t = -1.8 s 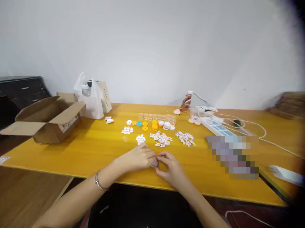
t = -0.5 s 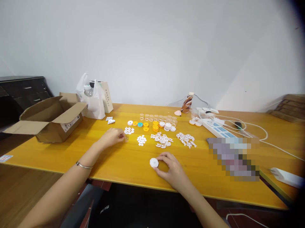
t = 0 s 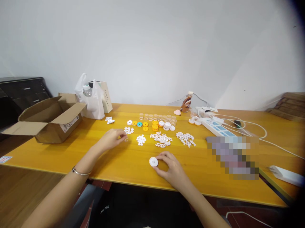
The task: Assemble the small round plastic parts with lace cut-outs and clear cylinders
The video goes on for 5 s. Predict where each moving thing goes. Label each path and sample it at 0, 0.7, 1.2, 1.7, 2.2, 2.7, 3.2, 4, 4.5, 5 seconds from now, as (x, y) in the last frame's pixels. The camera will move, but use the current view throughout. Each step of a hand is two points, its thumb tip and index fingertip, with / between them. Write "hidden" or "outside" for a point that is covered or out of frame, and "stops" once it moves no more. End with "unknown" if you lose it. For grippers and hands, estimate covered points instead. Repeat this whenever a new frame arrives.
white disc with centre hole: (153, 162) (148, 144) (139, 126) stops
small white round piece: hidden (153, 163) (153, 163) (153, 165) (154, 165) (145, 148) (124, 129) hidden hidden hidden
clear plastic cylinder: hidden hidden hidden hidden hidden hidden hidden (198, 117) (198, 120) (169, 153)
left hand: (127, 137)/(128, 139) (143, 145)/(145, 146) (136, 125)/(137, 127) (142, 129)/(142, 130) (155, 165)/(153, 164) (144, 147)/(145, 148) (122, 129)/(122, 129) (123, 126)/(124, 127) (124, 127)/(125, 128) (153, 161)/(153, 153)
right hand: (156, 165)/(155, 160) (157, 161)/(156, 152) (155, 164)/(154, 161) (155, 164)/(153, 164) (154, 166)/(154, 165) (155, 166)/(154, 160) (156, 164)/(155, 160) (195, 119)/(196, 115) (197, 122)/(197, 118) (165, 154)/(166, 150)

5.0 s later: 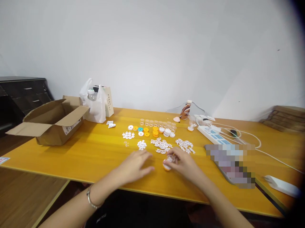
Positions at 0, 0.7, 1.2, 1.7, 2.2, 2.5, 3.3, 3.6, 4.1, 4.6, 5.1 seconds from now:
clear plastic cylinder: (170, 160) (159, 165) (158, 166) (158, 167) (157, 166) (158, 165) (157, 165) (157, 164) (158, 164) (156, 164) (163, 161)
white round cap: (167, 165) (157, 168) (156, 169) (156, 170) (156, 169) (156, 169) (156, 168) (155, 168) (156, 167) (156, 168) (154, 166)
left hand: (154, 167)/(154, 159) (157, 175)/(154, 171) (157, 175)/(154, 170) (157, 173)/(154, 170) (156, 172)/(153, 170) (156, 173)/(154, 169) (155, 173)/(154, 169) (156, 172)/(154, 169) (157, 173)/(154, 168) (155, 171)/(153, 169) (156, 171)/(156, 165)
right hand: (165, 160)/(167, 157) (154, 167)/(155, 166) (153, 169)/(158, 155) (155, 170)/(157, 154) (156, 169)/(156, 156) (155, 169)/(157, 156) (154, 168)/(157, 159) (154, 168)/(155, 160) (154, 167)/(155, 165) (154, 169)/(156, 158) (160, 163)/(161, 158)

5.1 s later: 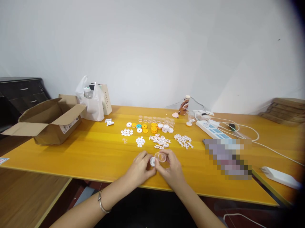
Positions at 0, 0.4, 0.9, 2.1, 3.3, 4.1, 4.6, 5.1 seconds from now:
clear plastic cylinder: (161, 156) (160, 154) (152, 143) (136, 119) stops
left hand: (155, 167)/(155, 161) (155, 166)/(157, 150) (153, 145)/(154, 139) (155, 162)/(158, 161) (157, 159)/(156, 156) (155, 159)/(156, 157) (156, 159)/(156, 159) (157, 161)/(156, 158)
right hand: (158, 159)/(159, 153) (158, 157)/(158, 151) (158, 157)/(160, 145) (154, 164)/(154, 161) (154, 158)/(153, 152) (158, 158)/(153, 155) (158, 159)/(153, 157) (157, 156)/(156, 157)

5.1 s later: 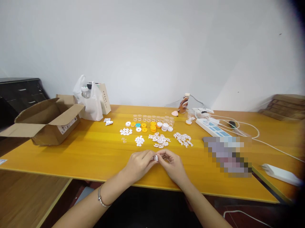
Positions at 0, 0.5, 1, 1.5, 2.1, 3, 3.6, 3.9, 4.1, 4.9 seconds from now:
white lace cut-out piece: (156, 158) (156, 157) (170, 147) (166, 146) (167, 149) (167, 153) (166, 157) (169, 159) (170, 160) (168, 157)
white lace cut-out piece: hidden hidden (152, 153) (148, 147) (147, 147) (149, 147) (149, 146) (150, 148) (151, 151) (149, 151)
left hand: (157, 159)/(155, 157) (157, 159)/(157, 156) (155, 156)/(153, 153) (152, 147)/(152, 145) (150, 144)/(153, 144) (152, 148)/(154, 144) (151, 146)/(154, 144) (152, 149)/(155, 146) (152, 152)/(155, 148) (151, 152)/(155, 148)
right hand: (156, 155)/(155, 156) (159, 153)/(156, 155) (174, 144)/(173, 145) (168, 145)/(169, 145) (169, 147)/(168, 147) (166, 152)/(170, 150) (168, 154)/(168, 151) (171, 156)/(170, 152) stops

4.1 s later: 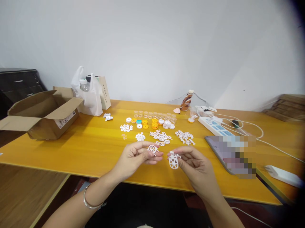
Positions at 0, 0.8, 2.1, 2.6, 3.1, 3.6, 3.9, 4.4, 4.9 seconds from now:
white lace cut-out piece: (173, 160) (171, 156) (164, 147) (167, 148) (165, 147) (162, 139) (163, 135) hidden hidden
white lace cut-out piece: (153, 149) (151, 149) (159, 147) (151, 142) (150, 141) (150, 142) (150, 142) (151, 147) (153, 155)
left hand: (155, 151)/(158, 147) (153, 150)/(157, 146) (163, 151)/(162, 153) (152, 142)/(149, 145) (149, 140)/(148, 142) (149, 142)/(147, 142) (149, 142)/(148, 144) (152, 146)/(150, 151) (155, 153)/(155, 157)
right hand: (174, 157)/(174, 153) (174, 155)/(174, 151) (165, 150)/(164, 150) (170, 148)/(169, 147) (167, 145)/(167, 145) (166, 141)/(164, 141) (164, 139)/(162, 141) (155, 155)/(151, 145) (157, 161)/(150, 155)

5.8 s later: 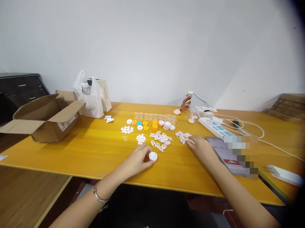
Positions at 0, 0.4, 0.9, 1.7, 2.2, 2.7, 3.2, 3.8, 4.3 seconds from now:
white round cap: (153, 156) (155, 159) (162, 144) (173, 126) stops
small white gear: hidden hidden (151, 162) (152, 160) (152, 160) (153, 160) (152, 161) (151, 160) (144, 140)
left hand: (154, 161)/(153, 155) (158, 167)/(157, 156) (153, 164)/(155, 155) (152, 164)/(156, 152) (151, 167)/(156, 157) (154, 161)/(156, 163) (152, 162)/(152, 162) (149, 156)/(149, 158) (142, 140)/(142, 144)
right hand: (188, 138)/(187, 141) (152, 167)/(153, 159) (163, 146)/(161, 140) (171, 127)/(173, 121) (156, 165)/(153, 155) (154, 164)/(152, 158) stops

